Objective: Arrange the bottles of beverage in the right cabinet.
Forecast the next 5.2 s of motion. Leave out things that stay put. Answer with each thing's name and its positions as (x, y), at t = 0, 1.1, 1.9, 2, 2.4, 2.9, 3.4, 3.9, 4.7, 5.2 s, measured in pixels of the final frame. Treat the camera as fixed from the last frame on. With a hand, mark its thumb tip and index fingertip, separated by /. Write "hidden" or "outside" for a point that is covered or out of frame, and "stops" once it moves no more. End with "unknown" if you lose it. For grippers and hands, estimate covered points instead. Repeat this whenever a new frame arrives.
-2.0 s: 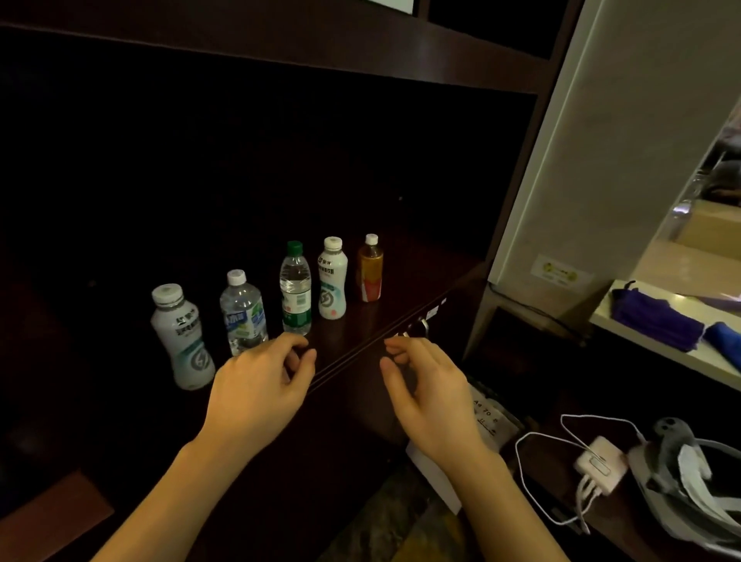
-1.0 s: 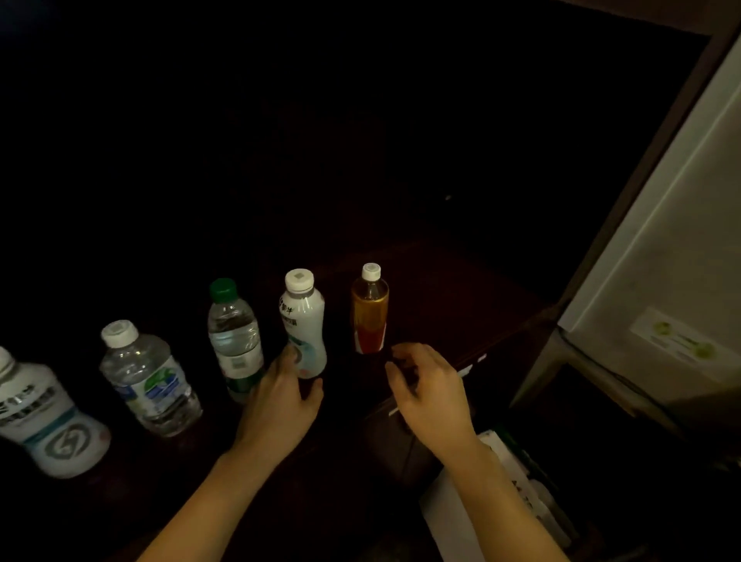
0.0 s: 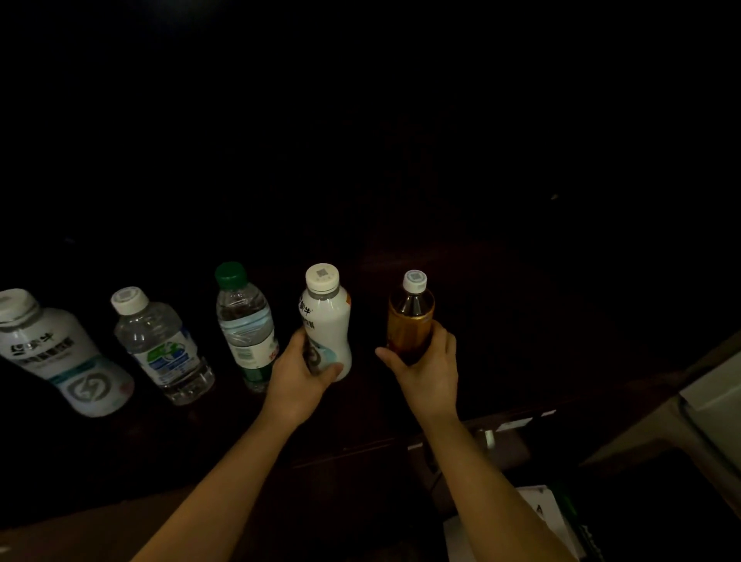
left hand: (339, 367)/(317, 326) (363, 360)/(318, 330) (357, 368)/(321, 333) (357, 370)/(318, 331) (347, 389)/(305, 340) (258, 424)/(245, 396) (173, 401)/(140, 375) (183, 378)/(146, 348) (197, 374)/(148, 358) (203, 367)/(143, 368)
right hand: (377, 352)/(426, 320) (390, 354)/(417, 314) (403, 349)/(405, 310) (402, 350)/(406, 308) (400, 370)/(430, 313) (343, 411)/(360, 366) (253, 402)/(275, 356) (250, 381)/(266, 328) (230, 377)/(276, 345) (223, 370)/(280, 347)

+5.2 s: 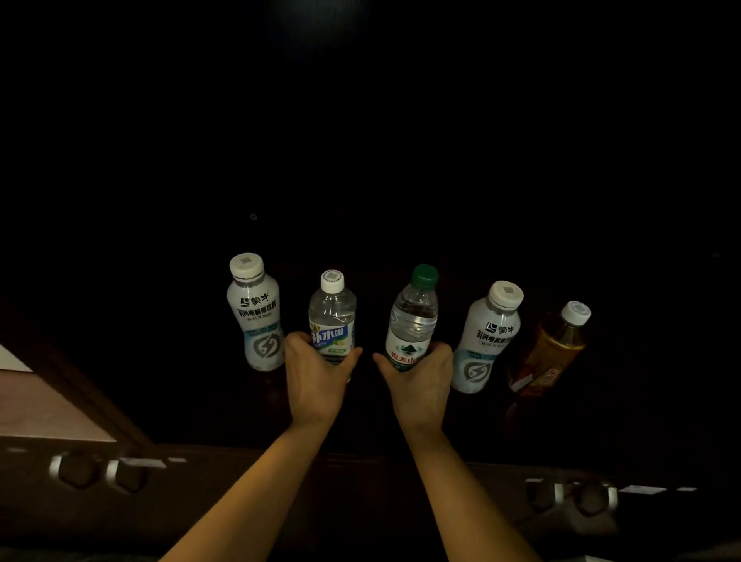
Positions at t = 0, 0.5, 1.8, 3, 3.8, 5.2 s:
white drink bottle with teal band: (258, 314) (258, 314) (261, 313) (286, 322) stops
green-capped water bottle: (412, 322) (411, 327) (406, 323) (406, 323) (413, 326) (373, 325)
left hand: (359, 351)/(311, 339) (341, 369)/(291, 345) (271, 336)/(252, 304) (295, 348)/(275, 309) (292, 348)/(278, 312) (289, 351)/(282, 318)
right hand: (373, 358)/(424, 349) (371, 376)/(433, 348) (323, 353)/(367, 312) (323, 356)/(348, 317) (397, 366)/(414, 331) (471, 376)/(498, 338)

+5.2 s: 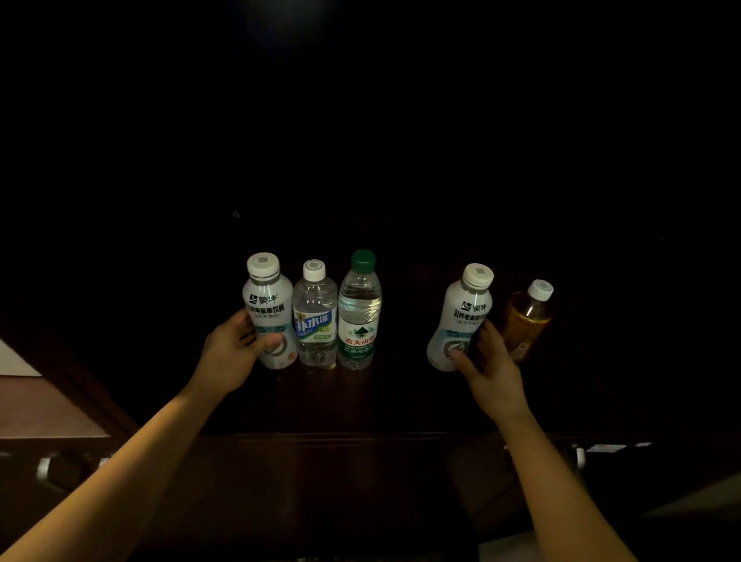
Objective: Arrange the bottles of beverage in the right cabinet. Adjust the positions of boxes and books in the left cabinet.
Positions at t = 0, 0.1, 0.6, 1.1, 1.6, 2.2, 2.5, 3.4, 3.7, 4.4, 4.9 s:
white drink bottle with teal band: (461, 317) (461, 317) (421, 316) (403, 318) stops
amber tea bottle: (524, 322) (524, 322) (524, 322) (524, 322) (524, 322) (505, 325) (459, 324) (442, 324) (442, 324) (435, 335) (435, 335)
left hand: (278, 340)/(270, 309) (278, 340)/(270, 309) (279, 340)/(273, 311) (278, 339)/(271, 312) (277, 339)/(272, 312) (277, 340)/(274, 313) (277, 339)/(274, 313) (279, 341)/(268, 310) (278, 345)/(250, 312) (135, 419)/(147, 379) outside
right hand: (451, 353)/(474, 317) (449, 350)/(467, 316) (411, 346)/(431, 316) (426, 356)/(448, 330) (512, 357)/(554, 332) (497, 352)/(522, 327) (454, 351)/(477, 324) (433, 354)/(459, 324) (432, 355)/(462, 325) (367, 396)/(379, 365) (22, 482)/(61, 428)

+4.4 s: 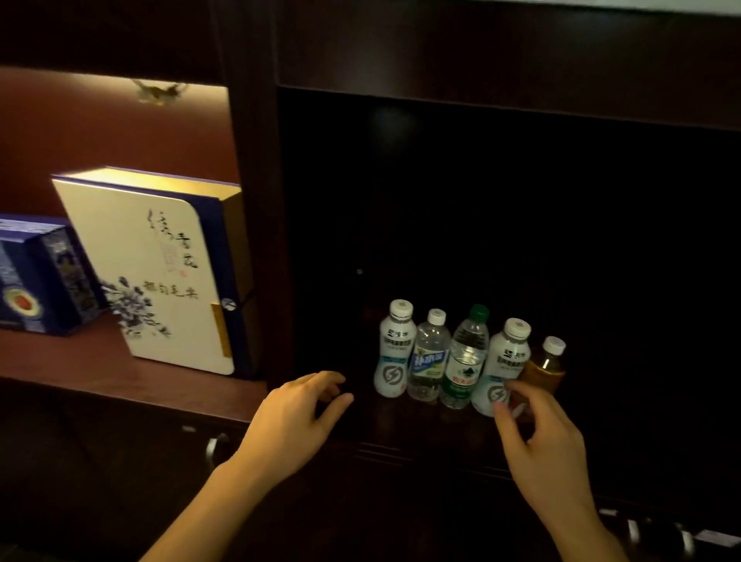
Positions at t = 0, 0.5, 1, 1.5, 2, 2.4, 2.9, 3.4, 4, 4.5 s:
blue tea gift box: (41, 276) (41, 276) (41, 276) (41, 276) (41, 276) (41, 276) outside outside (7, 276) (41, 287)
left hand: (351, 392)/(347, 371) (171, 407)/(179, 387) outside outside outside outside outside outside outside outside
right hand: (496, 409)/(506, 387) (334, 400)/(339, 380) (121, 416)/(113, 404) (1, 368)/outside (2, 285)/(16, 266) outside/(52, 248) (2, 250)/(50, 248) (13, 257)/(34, 248) (21, 266)/(58, 260) (46, 279)/(90, 271)

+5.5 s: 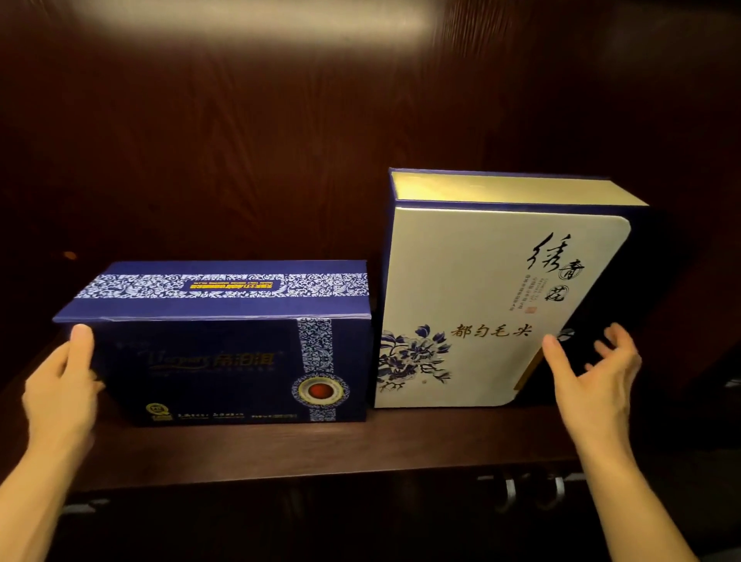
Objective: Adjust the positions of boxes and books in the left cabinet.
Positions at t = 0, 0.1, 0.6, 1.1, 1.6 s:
blue tea gift box: (222, 345) (223, 346) (240, 347) (243, 348) (251, 351)
left hand: (79, 330)/(117, 335) (78, 330)/(114, 333) (91, 333)/(120, 341) (108, 337)/(91, 329) (129, 310)/(76, 271)
right hand: (547, 343)/(606, 327) (542, 335)/(603, 317) (531, 341)/(584, 315) (529, 347)/(584, 317) (565, 326)/(610, 278)

